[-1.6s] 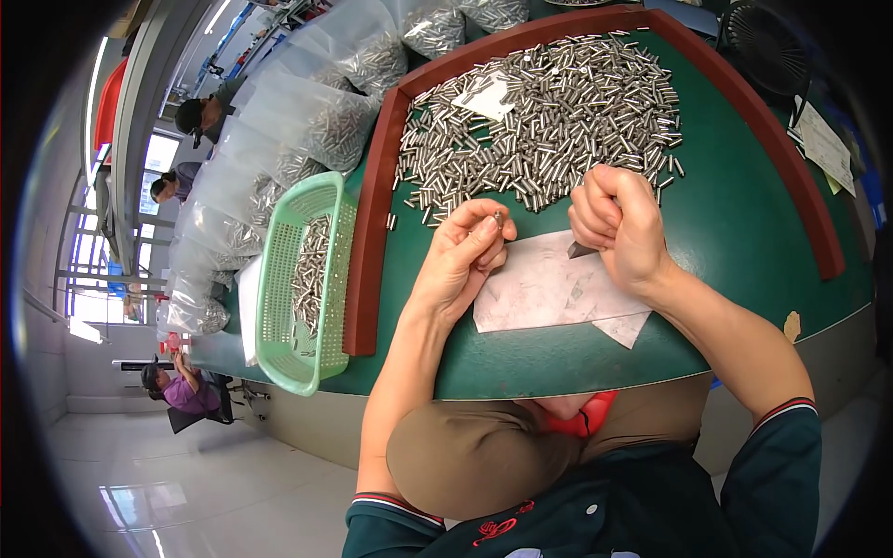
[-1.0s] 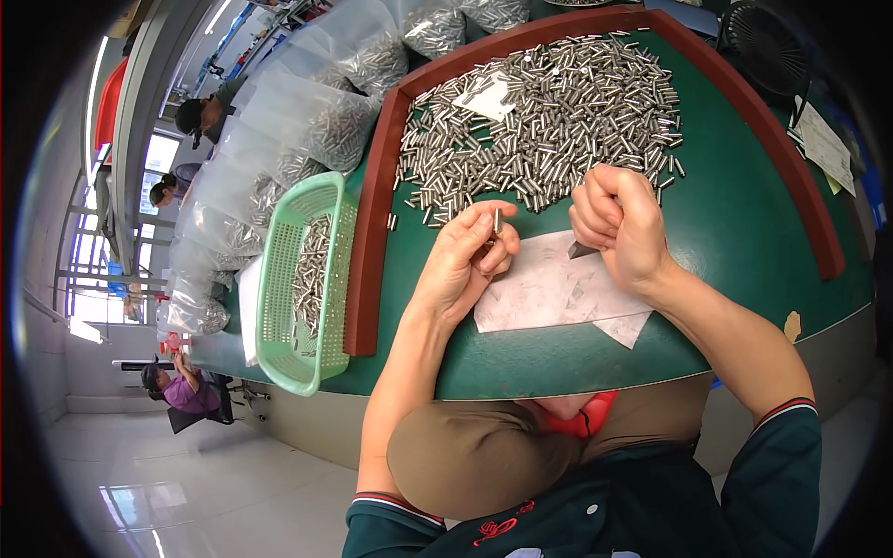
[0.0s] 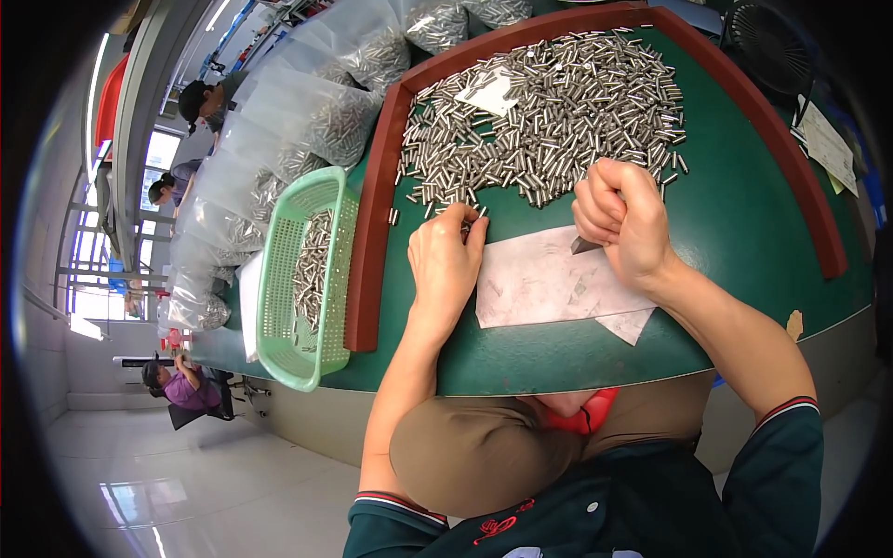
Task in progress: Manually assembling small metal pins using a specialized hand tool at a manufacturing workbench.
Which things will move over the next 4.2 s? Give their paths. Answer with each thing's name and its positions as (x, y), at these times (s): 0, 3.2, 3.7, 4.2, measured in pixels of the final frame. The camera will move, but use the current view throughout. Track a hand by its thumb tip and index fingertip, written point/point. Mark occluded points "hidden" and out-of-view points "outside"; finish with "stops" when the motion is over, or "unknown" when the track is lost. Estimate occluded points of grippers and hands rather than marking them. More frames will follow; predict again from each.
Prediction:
left hand: (478, 223)/(469, 222) (505, 211)/(527, 203) (462, 192)/(474, 223) (518, 203)/(506, 200)

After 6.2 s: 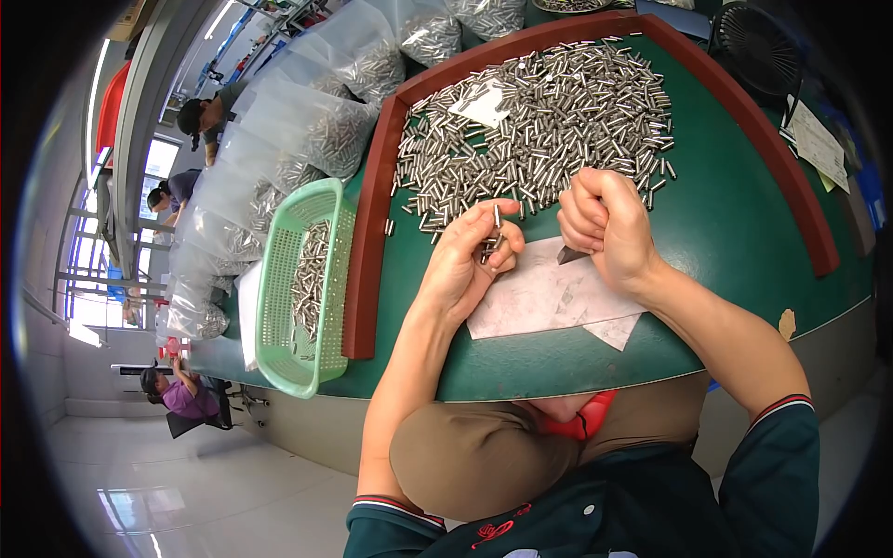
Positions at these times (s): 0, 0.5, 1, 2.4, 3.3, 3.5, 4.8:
small metal pin: (497, 216) (477, 231) hidden hidden hidden hidden hidden
left hand: (488, 210)/(512, 206) (464, 199)/(485, 219) (502, 213)/(495, 218) (479, 199)/(494, 223) (494, 200)/(495, 210) (496, 213)/(497, 207) (497, 207)/(516, 207)

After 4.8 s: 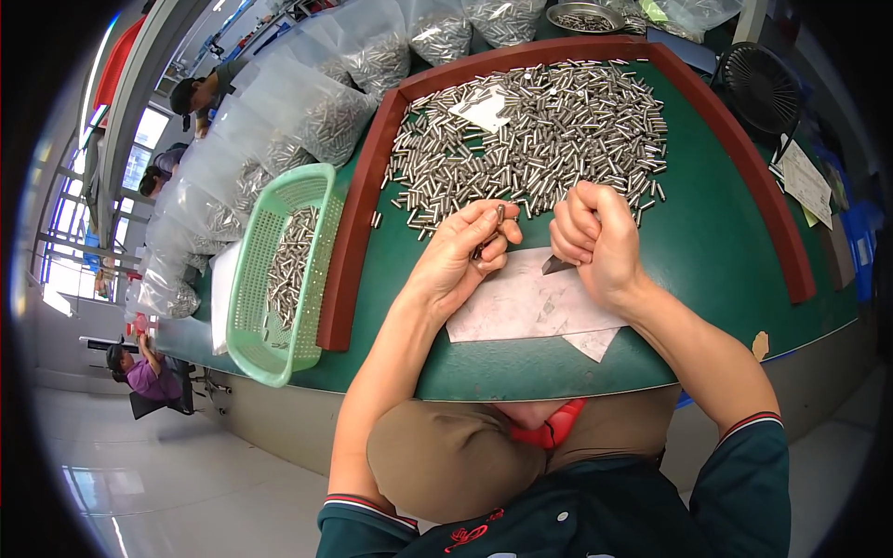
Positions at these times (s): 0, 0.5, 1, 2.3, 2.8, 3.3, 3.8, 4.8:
small metal pin: (501, 215) (505, 217) (521, 255) (531, 265) (531, 267) (531, 266) (453, 201) hidden
left hand: (491, 210)/(509, 211) (499, 216)/(511, 218) (513, 257)/(517, 247) (522, 271)/(511, 268) (520, 272)/(512, 270) (522, 270)/(513, 268) (436, 198)/(457, 211) (327, 231)/(318, 233)
right hand: (576, 191)/(598, 232) (576, 190)/(599, 232) (574, 188)/(599, 233) (596, 186)/(609, 238) (591, 189)/(602, 241) (565, 212)/(579, 254) (576, 196)/(591, 248) (583, 197)/(600, 246)

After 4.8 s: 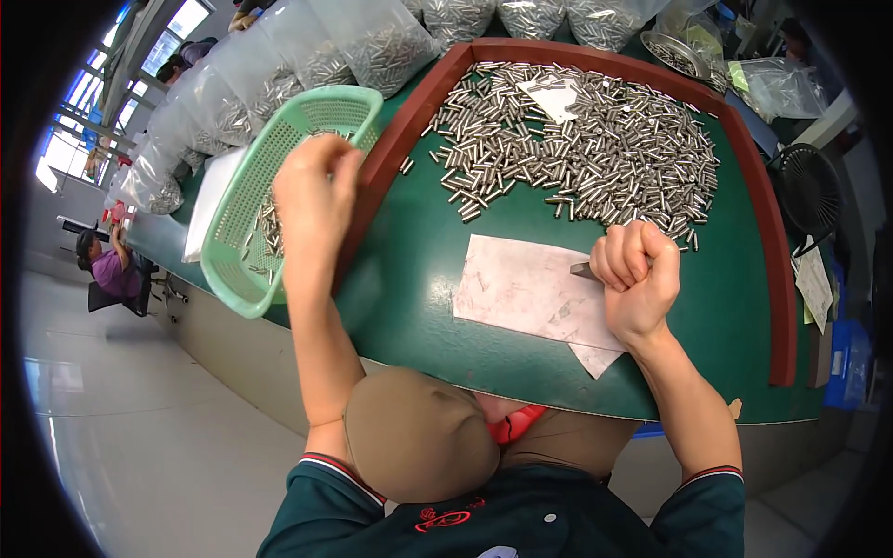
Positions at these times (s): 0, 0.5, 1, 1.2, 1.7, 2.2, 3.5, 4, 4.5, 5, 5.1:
small metal pin: hidden hidden (494, 212) (515, 218) (510, 217) hidden hidden hidden hidden hidden hidden
left hand: (354, 162)/(342, 161) (466, 230)/(456, 223) (485, 219)/(477, 217) (506, 214)/(515, 211) (504, 208)/(521, 214) (440, 165)/(455, 189) (498, 211)/(504, 205) (495, 211)/(506, 209) (494, 205)/(510, 209) (480, 191)/(507, 204) (435, 161)/(455, 190)

